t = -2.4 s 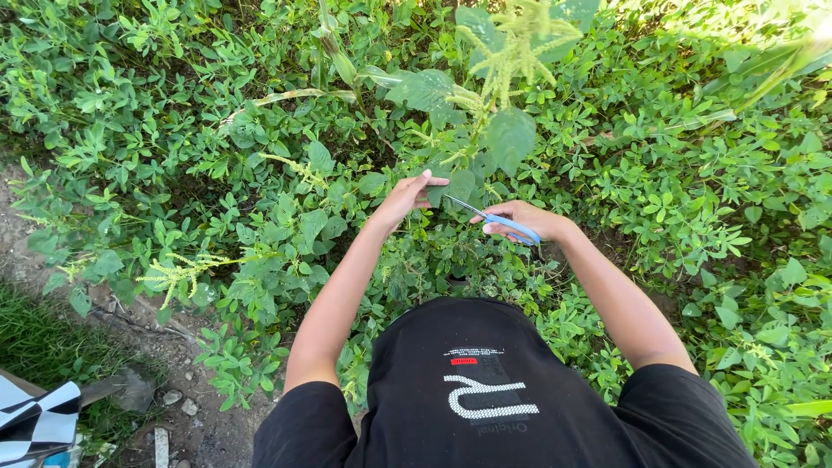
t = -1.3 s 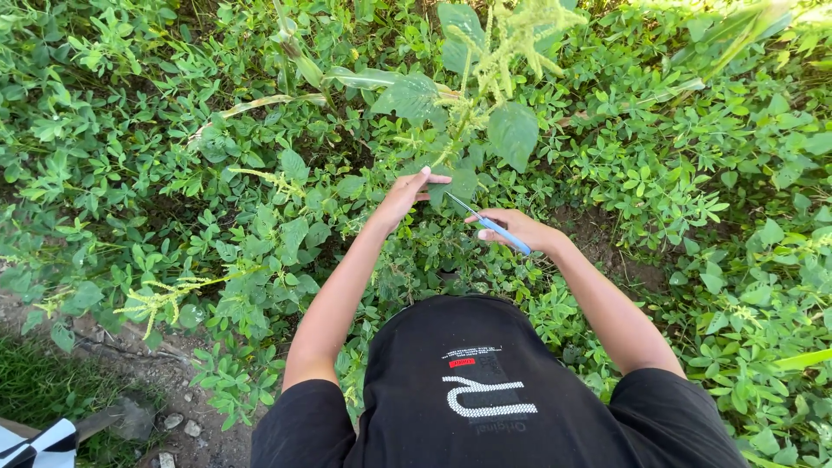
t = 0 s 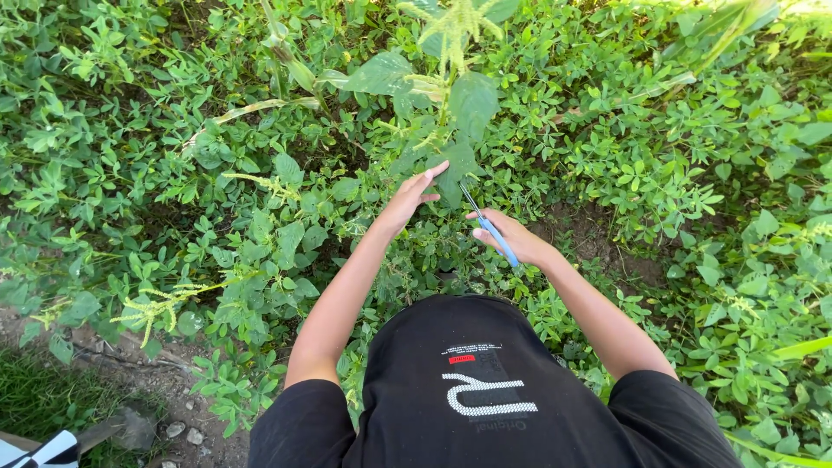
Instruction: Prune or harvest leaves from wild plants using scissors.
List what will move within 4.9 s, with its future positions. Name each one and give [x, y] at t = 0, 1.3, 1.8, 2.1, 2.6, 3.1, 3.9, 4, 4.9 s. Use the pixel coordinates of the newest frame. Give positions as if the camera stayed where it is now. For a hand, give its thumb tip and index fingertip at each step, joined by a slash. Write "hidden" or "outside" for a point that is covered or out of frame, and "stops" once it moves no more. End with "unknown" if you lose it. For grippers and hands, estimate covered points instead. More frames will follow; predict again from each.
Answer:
left hand: [431, 169]/[447, 161] [422, 166]/[442, 160] [420, 169]/[444, 176] [420, 171]/[443, 179] [416, 168]/[441, 176] [420, 170]/[437, 160] stops
right hand: [473, 233]/[467, 217] [468, 232]/[463, 222] [466, 233]/[465, 226] [466, 235]/[463, 229] [468, 238]/[466, 234] [466, 237]/[462, 222] [455, 226]/[456, 219] [455, 227]/[457, 221] [459, 233]/[457, 221]

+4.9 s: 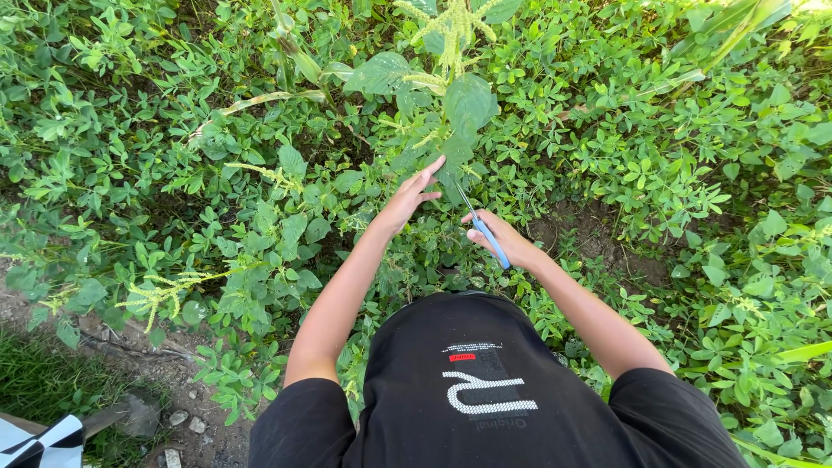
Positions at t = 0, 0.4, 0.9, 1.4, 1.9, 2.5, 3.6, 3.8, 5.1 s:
left hand: [428, 168]/[443, 155] [430, 170]/[446, 158] [428, 169]/[444, 155] [423, 169]/[446, 166] [420, 172]/[446, 179] [417, 169]/[443, 176] [429, 172]/[448, 161] stops
right hand: [466, 233]/[464, 222] [458, 225]/[458, 219] [459, 228]/[460, 225] [464, 235]/[463, 223] [462, 236]/[461, 229] [464, 249]/[461, 239] [458, 229]/[459, 224] stops

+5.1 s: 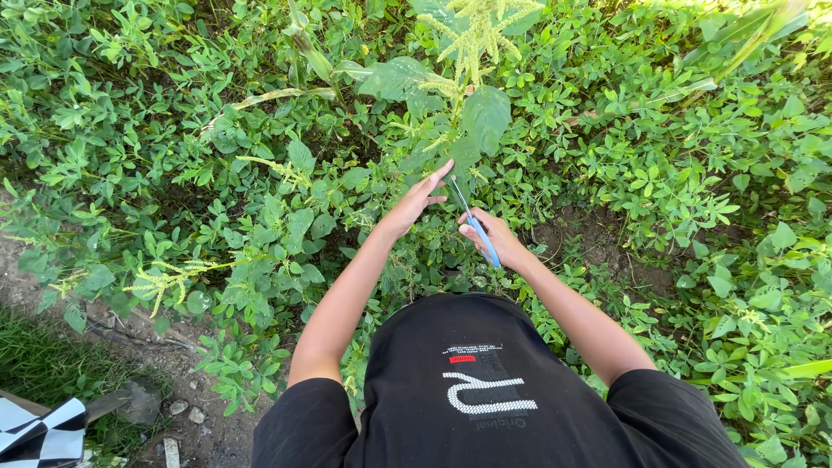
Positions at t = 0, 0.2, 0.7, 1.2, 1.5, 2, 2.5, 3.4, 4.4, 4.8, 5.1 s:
blue-handled scissors: [474, 225] [475, 226] [475, 234] [473, 227] [473, 228] [475, 234] [471, 230] [478, 233] [494, 229] [485, 226] [482, 227]
left hand: [435, 173]/[452, 160] [436, 171]/[452, 159] [435, 172]/[451, 159] [436, 172]/[453, 160] [435, 172]/[453, 159] [436, 172]/[456, 164] [437, 173]/[458, 165] [431, 173]/[457, 171] [426, 171]/[453, 181] stops
right hand: [458, 227]/[460, 225] [459, 229]/[460, 229] [463, 241]/[462, 234] [457, 229]/[458, 227] [457, 231]/[459, 230] [460, 240]/[461, 232] [454, 232]/[454, 228] [463, 238]/[464, 231] [476, 245]/[475, 226] [469, 242]/[465, 228] [467, 243]/[462, 232]

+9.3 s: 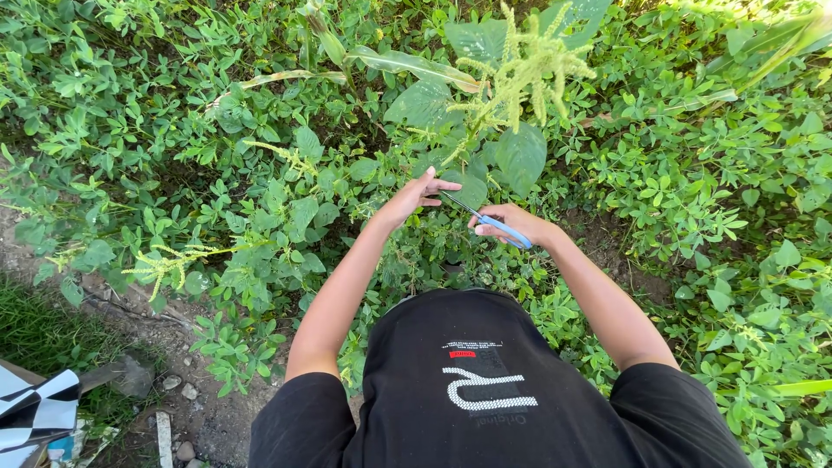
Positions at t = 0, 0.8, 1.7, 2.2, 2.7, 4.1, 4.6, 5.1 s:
blue-handled scissors: [487, 221] [487, 222] [505, 222] [510, 217] [510, 237] [514, 235] [490, 226] [475, 223]
left hand: [431, 165]/[459, 185] [429, 168]/[457, 185] [424, 175]/[449, 175] [419, 237]/[436, 224] [421, 259]/[437, 244] [445, 250]/[439, 237] [443, 237]/[429, 221] [447, 233]/[434, 226]
right hand: [473, 232]/[470, 229] [474, 236]/[470, 228] [496, 236]/[489, 234] [504, 236]/[487, 225] [502, 252]/[484, 234] [502, 244]/[491, 225] [484, 237]/[474, 219] [468, 234]/[460, 216]

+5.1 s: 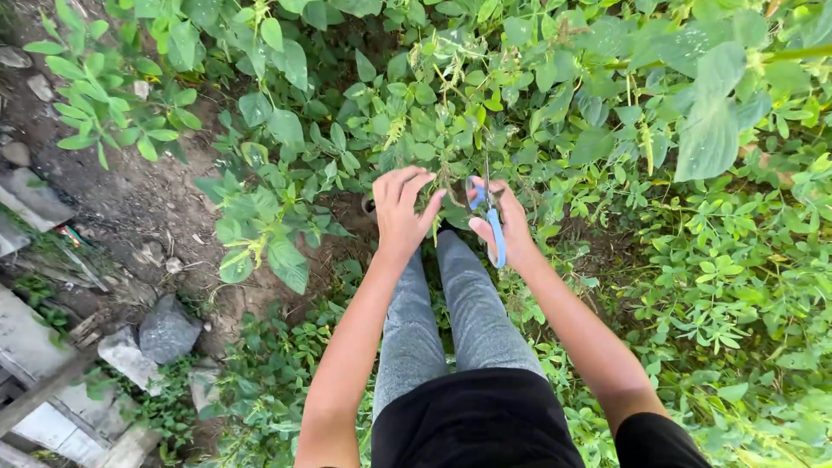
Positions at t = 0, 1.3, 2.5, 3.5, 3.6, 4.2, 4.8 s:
blue-handled scissors: [490, 211] [471, 223] [473, 222] [464, 215] stops
left hand: [440, 194]/[429, 175] [449, 198]/[446, 177] [428, 191]/[423, 183] [439, 189]/[435, 181] stops
right hand: [470, 220]/[477, 182] [451, 234]/[467, 198] [454, 234]/[464, 197] [448, 224]/[461, 194] [448, 226]/[461, 196] [444, 239]/[463, 195] [448, 230]/[464, 195]

